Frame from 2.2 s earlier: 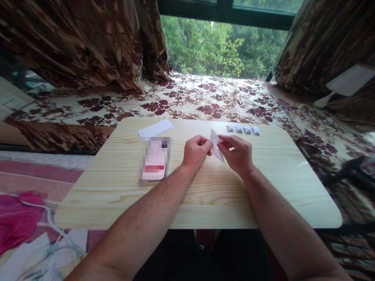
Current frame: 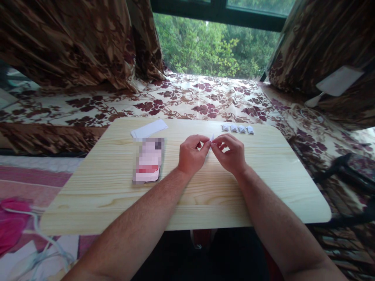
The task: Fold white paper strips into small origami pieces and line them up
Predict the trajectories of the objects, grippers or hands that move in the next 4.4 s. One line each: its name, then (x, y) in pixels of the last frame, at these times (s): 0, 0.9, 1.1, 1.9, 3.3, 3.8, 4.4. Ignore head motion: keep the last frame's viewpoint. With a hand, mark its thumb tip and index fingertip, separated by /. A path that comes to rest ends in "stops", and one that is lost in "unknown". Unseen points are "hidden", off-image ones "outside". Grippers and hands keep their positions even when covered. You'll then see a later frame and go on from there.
folded white paper piece: (211, 141) (212, 144) (211, 144) (210, 146) (208, 150) stops

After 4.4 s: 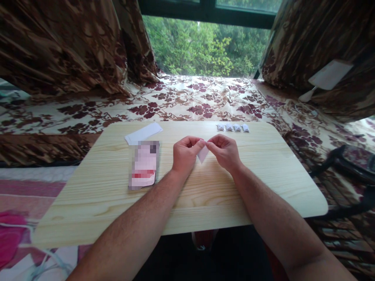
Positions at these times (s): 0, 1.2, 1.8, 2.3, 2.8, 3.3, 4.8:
folded white paper piece: (203, 152) (202, 154) (204, 150) (203, 144) (203, 146) stops
left hand: (206, 141)/(203, 141) (204, 140)/(202, 144) (207, 143)/(205, 148) (205, 142)/(203, 148) (207, 144)/(202, 147) (211, 147)/(205, 153) (211, 147)/(207, 155)

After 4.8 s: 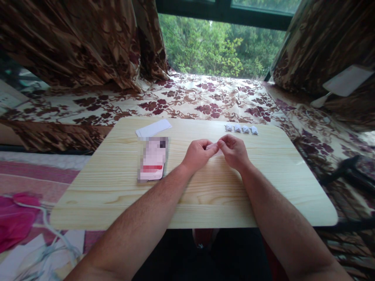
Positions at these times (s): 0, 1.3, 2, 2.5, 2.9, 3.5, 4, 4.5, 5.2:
left hand: (221, 146)/(215, 154) (218, 147)/(211, 155) (213, 137)/(209, 141) (212, 141)/(210, 139) (209, 141)/(204, 131) (212, 140)/(207, 138) (219, 143)/(212, 140) (217, 142)/(214, 141) (215, 142)/(212, 141)
right hand: (218, 142)/(218, 146) (218, 145)/(218, 148) (214, 144)/(216, 145) (214, 145)/(217, 149) (210, 150)/(213, 136) (219, 138)/(216, 142) (220, 139)/(220, 143) (220, 140)/(220, 142) (221, 139)/(222, 139)

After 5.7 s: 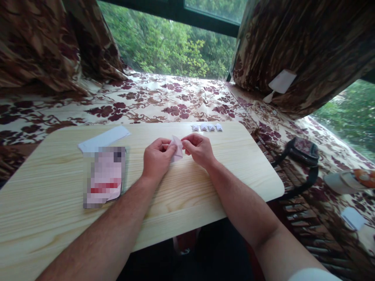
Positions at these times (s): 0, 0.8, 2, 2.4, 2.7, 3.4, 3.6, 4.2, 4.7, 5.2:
left hand: (178, 146)/(176, 145) (173, 145)/(170, 144) (172, 145)/(169, 139) (177, 146)/(176, 148) (177, 149)/(176, 151) (172, 148)/(172, 150) (172, 147)/(172, 149) (175, 147)/(174, 149) (173, 145)/(172, 144) (173, 144)/(171, 145)
right hand: (183, 141)/(183, 143) (183, 138)/(184, 139) (180, 142)/(186, 142) (179, 142)/(183, 146) (179, 143)/(182, 147) (179, 148)/(180, 144) (181, 148)/(178, 143) (180, 146)/(179, 149) (176, 150)/(173, 150) (174, 153)/(171, 152)

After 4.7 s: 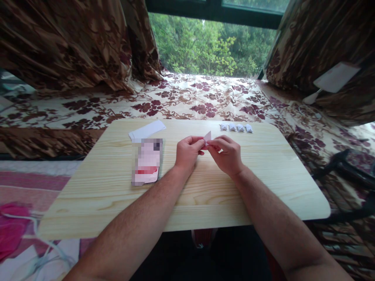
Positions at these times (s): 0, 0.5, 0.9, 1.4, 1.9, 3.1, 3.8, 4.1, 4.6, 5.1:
right hand: (209, 146)/(206, 145) (207, 148)/(205, 147) (207, 149)/(204, 150) (212, 144)/(212, 140) (212, 143)/(211, 144) (213, 144)/(210, 144) (211, 142)/(212, 144) (211, 142)/(212, 143) (212, 142)/(213, 139) (213, 139)/(212, 143)

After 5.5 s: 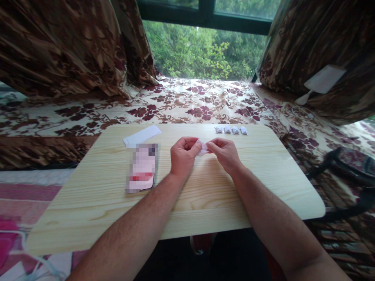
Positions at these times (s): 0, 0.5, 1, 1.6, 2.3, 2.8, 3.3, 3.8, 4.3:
left hand: (203, 143)/(198, 140) (202, 143)/(198, 140) (202, 143)/(198, 140) (203, 144)/(201, 145) (204, 145)/(202, 145) (204, 145)/(202, 144) (204, 144)/(202, 145) (207, 146)/(204, 148) (206, 146)/(203, 149)

